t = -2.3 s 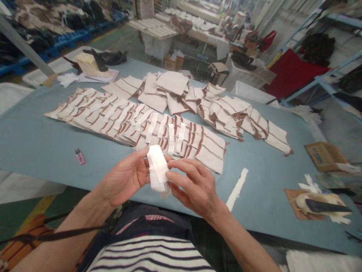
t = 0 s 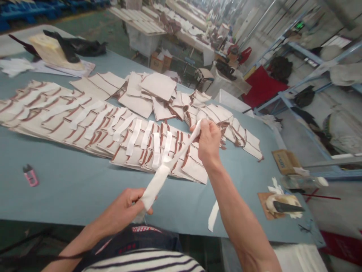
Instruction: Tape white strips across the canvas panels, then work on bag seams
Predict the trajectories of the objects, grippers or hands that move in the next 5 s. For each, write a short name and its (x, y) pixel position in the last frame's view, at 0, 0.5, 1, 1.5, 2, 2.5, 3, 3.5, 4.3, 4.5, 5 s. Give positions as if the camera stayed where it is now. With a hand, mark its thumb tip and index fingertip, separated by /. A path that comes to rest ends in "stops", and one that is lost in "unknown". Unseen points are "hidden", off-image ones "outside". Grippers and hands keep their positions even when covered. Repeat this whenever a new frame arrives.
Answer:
bundle of white strips: (153, 190) (157, 202) (147, 189) (138, 177) (141, 170) (147, 189) (140, 210) (140, 226) (133, 206) (132, 203) (128, 199)
white fabric strip: (184, 147) (194, 130) (193, 127) (183, 148) (182, 154) stops
left hand: (146, 207)/(151, 213) (155, 217)/(157, 228) unknown
right hand: (204, 114)/(198, 127) (211, 110)/(207, 115) (202, 113)/(200, 118) (180, 157)/(179, 157) (181, 172)/(179, 172) (165, 208)/(170, 196) (154, 224)/(149, 226) (145, 221)/(145, 228) (138, 209)/(140, 212) (137, 211)/(138, 216) (136, 208)/(138, 214)

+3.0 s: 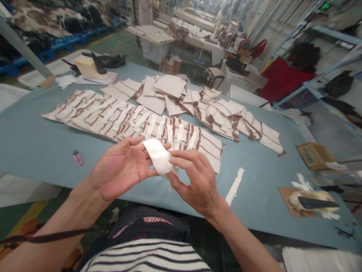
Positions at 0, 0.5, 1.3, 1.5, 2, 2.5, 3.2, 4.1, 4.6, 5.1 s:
bundle of white strips: (159, 158) (160, 169) (153, 166) (152, 165) (149, 162) (156, 174) (178, 172) (167, 159) (167, 157) (167, 154)
white fabric strip: hidden hidden hidden hidden hidden (167, 151) (202, 131) (210, 133) (212, 133) (205, 142)
left hand: (146, 138)/(164, 142) (155, 160)/(167, 161) (164, 179)/(165, 166) (161, 179)/(161, 168) (155, 175)/(156, 170) (163, 191)/(168, 175) (180, 178)/(178, 194) (173, 159)/(169, 175) unknown
right hand: (170, 169)/(166, 163) (163, 169)/(163, 175) (156, 170)/(159, 173) (156, 172)/(157, 175) (155, 169)/(157, 174) (171, 134)/(179, 142) (215, 108)/(209, 120) unknown

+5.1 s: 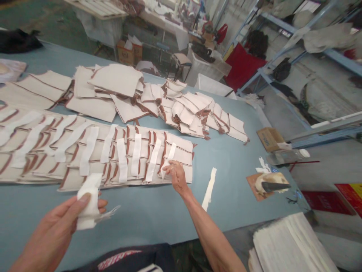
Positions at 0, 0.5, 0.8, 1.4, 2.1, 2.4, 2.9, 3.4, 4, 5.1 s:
bundle of white strips: (92, 219) (86, 221) (50, 252) outside outside outside outside outside outside (102, 271)
white fabric strip: hidden hidden hidden hidden hidden hidden (88, 262) (90, 251) (91, 238) (194, 157)
right hand: (171, 168)/(167, 175) (162, 182)/(164, 178) outside unknown

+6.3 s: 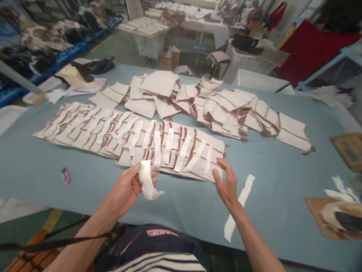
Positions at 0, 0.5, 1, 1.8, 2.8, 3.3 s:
bundle of white strips: (147, 180) (120, 185) (95, 203) (103, 228) (105, 239) (124, 238)
left hand: (144, 163)/(149, 165) (117, 188)/(131, 167) (91, 228)/(109, 192) (97, 266)/(123, 213) outside/(132, 218) (121, 264)/(142, 233)
right hand: (211, 169)/(212, 162) (136, 203)/(132, 195) (114, 215)/(103, 217) (117, 230)/(117, 237) (126, 228)/(121, 238) (140, 200)/(145, 200)

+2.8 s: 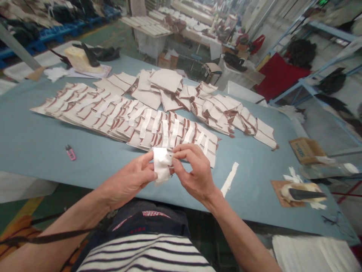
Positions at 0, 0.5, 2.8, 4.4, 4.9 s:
bundle of white strips: (162, 164) (165, 174) hidden (155, 149) (157, 151)
white fabric strip: hidden (176, 153) (229, 136) (210, 155) (208, 158)
left hand: (167, 178)/(174, 158) (168, 185)/(176, 174) unknown
right hand: (176, 158)/(173, 163) (183, 144)/(181, 149) (235, 123)/(234, 124) (207, 161)/(210, 158) (208, 159)/(211, 157)

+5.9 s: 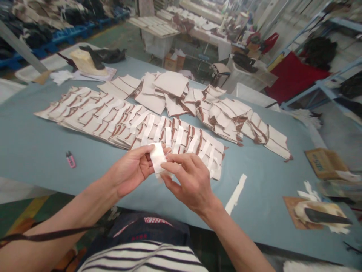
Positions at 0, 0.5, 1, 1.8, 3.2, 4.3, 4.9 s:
bundle of white strips: (158, 159) (158, 163) (157, 181) (154, 170) (169, 186) hidden (166, 170)
white fabric strip: hidden hidden hidden hidden (202, 158) (256, 160) (223, 181)
left hand: (154, 150)/(164, 147) (154, 155)/(164, 152) (160, 178)/(165, 172) (159, 184)/(164, 172) (166, 190)/(156, 203) unknown
right hand: (163, 169)/(162, 169) (160, 171)/(159, 175) (165, 174)/(164, 182) (157, 176)/(156, 184) (224, 138)/(217, 146) (271, 159)/(267, 162) (216, 194)/(216, 195)

